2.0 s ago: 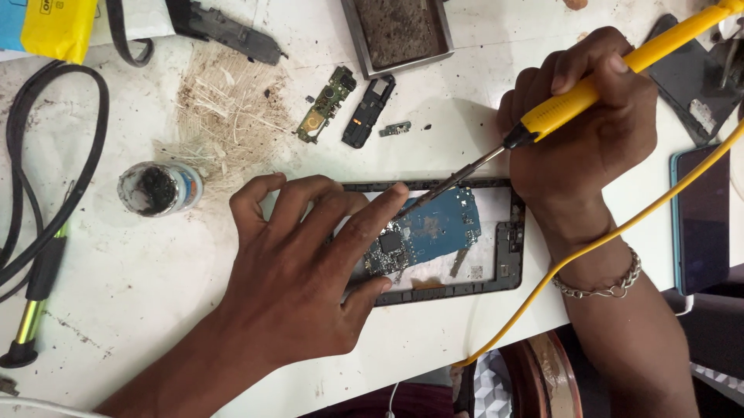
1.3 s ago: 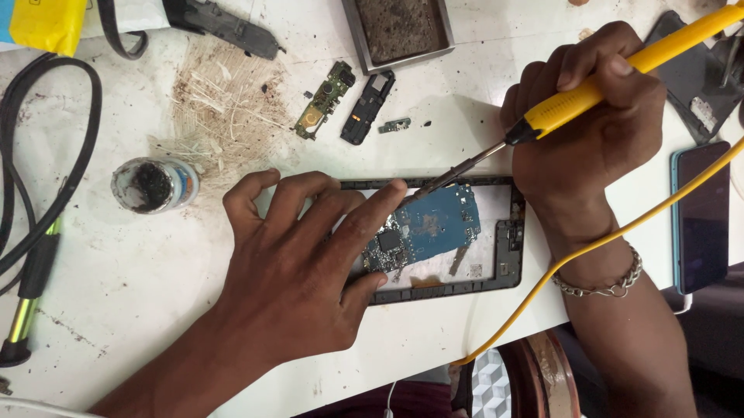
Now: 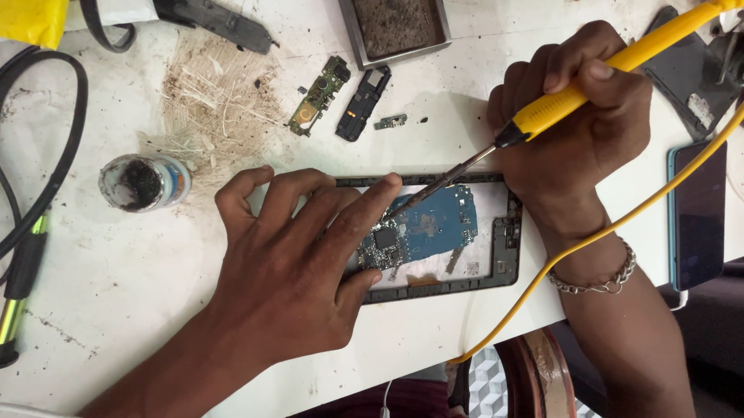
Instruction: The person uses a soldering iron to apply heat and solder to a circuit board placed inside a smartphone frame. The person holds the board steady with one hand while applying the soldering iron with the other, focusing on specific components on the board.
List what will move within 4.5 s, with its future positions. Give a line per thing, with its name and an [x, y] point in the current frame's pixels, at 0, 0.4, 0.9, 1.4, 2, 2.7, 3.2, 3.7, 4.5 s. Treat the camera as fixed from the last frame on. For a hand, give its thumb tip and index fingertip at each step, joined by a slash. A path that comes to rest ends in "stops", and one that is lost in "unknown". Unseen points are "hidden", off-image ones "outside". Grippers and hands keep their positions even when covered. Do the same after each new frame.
left hand: [372, 278]/[390, 178] [373, 278]/[391, 179] [375, 284]/[395, 187] [381, 284]/[398, 188] [390, 291]/[393, 181] [388, 286]/[391, 182] [379, 280]/[393, 181] stops
right hand: [600, 62]/[561, 100] [597, 62]/[558, 101] [596, 51]/[562, 95] [605, 47]/[567, 91] [605, 52]/[566, 94] [591, 51]/[556, 93] [598, 47]/[556, 86] [600, 62]/[562, 101] [607, 68]/[567, 103]

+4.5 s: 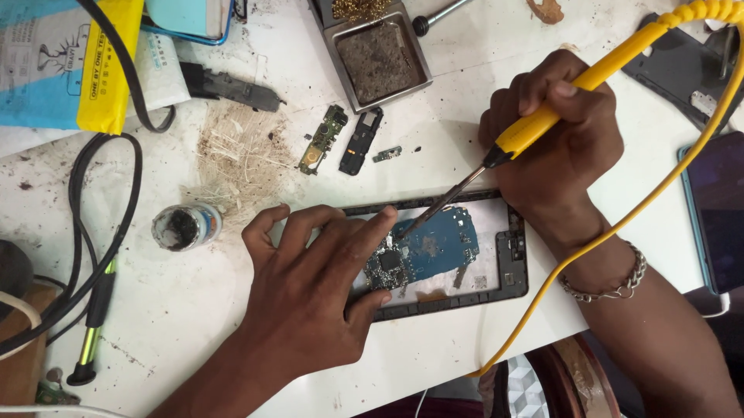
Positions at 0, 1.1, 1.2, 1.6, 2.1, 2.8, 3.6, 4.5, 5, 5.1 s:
left hand: [384, 297]/[386, 208] [378, 270]/[376, 254] [358, 267]/[368, 254] [367, 275]/[351, 224] [395, 309]/[357, 238] [382, 299]/[355, 230] [380, 291]/[359, 230] [393, 295]/[355, 232] stops
right hand: [564, 87]/[539, 120] [558, 83]/[531, 120] [562, 82]/[536, 117] [571, 82]/[541, 122] [580, 85]/[551, 117] [577, 84]/[547, 124] [572, 85]/[541, 121] [568, 85]/[534, 122] [558, 90]/[529, 123] [565, 90]/[535, 123]

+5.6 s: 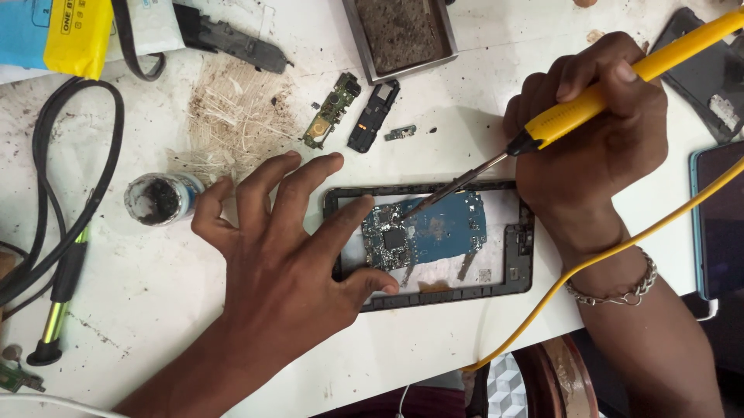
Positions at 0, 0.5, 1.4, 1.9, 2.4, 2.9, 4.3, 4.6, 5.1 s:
yellow soldering iron: [561, 118] [557, 118] [563, 114] [564, 111] [564, 100] [549, 113] [551, 118] [544, 123] [556, 114]
left hand: [401, 286]/[360, 213] [400, 291]/[365, 215] [401, 293]/[366, 210] [403, 292]/[365, 206] [415, 296]/[368, 179] [413, 302]/[367, 169] [395, 285]/[376, 172] stops
right hand: [620, 67]/[579, 111] [617, 66]/[574, 108] [624, 60]/[582, 105] [637, 56]/[575, 104] [637, 41]/[571, 91] [617, 57]/[562, 105] [617, 63]/[564, 109] [606, 67]/[558, 115] [623, 58]/[569, 112]

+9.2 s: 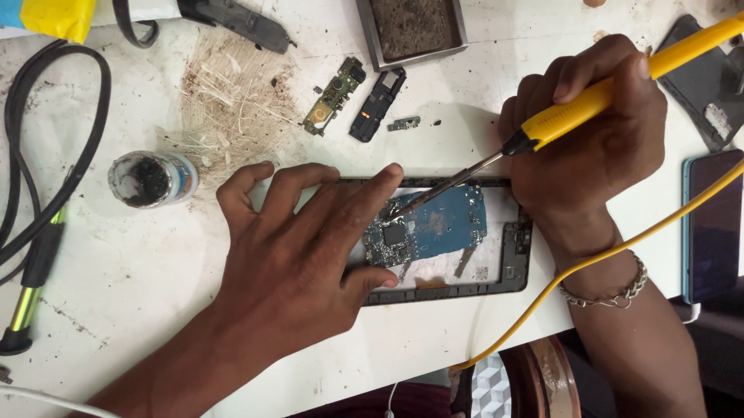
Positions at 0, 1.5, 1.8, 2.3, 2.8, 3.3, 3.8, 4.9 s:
yellow soldering iron: [559, 120] [573, 112] [560, 120] [570, 113] [566, 113] [558, 118] stops
left hand: [398, 279]/[392, 166] [385, 276]/[393, 172] [385, 276]/[393, 172] [387, 274]/[394, 173] [385, 274]/[397, 175] stops
right hand: [648, 62]/[572, 118] [664, 56]/[584, 117] [644, 67]/[573, 124] [665, 55]/[582, 114] [655, 59]/[576, 115] [653, 57]/[568, 115] stops

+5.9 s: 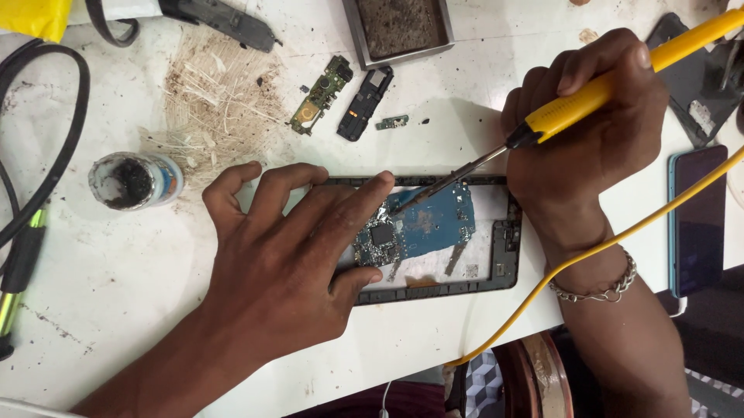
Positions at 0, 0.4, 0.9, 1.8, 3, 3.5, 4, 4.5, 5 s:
yellow soldering iron: [564, 111] [565, 110] [562, 110] [570, 109] [548, 114] [545, 120] [548, 119] [547, 117] [545, 113]
left hand: [377, 277]/[386, 177] [376, 278]/[384, 176] [378, 276]/[386, 173] [381, 281]/[379, 175] [364, 265]/[375, 167] [328, 280]/[366, 157] [325, 275]/[363, 157] [345, 278]/[369, 179] [360, 288]/[334, 167]
right hand: [651, 58]/[574, 107] [654, 56]/[579, 108] [651, 63]/[575, 108] [670, 66]/[583, 108] [642, 67]/[562, 119] [649, 61]/[560, 123] [649, 66]/[561, 120] [640, 63]/[557, 119] [630, 49]/[552, 105]

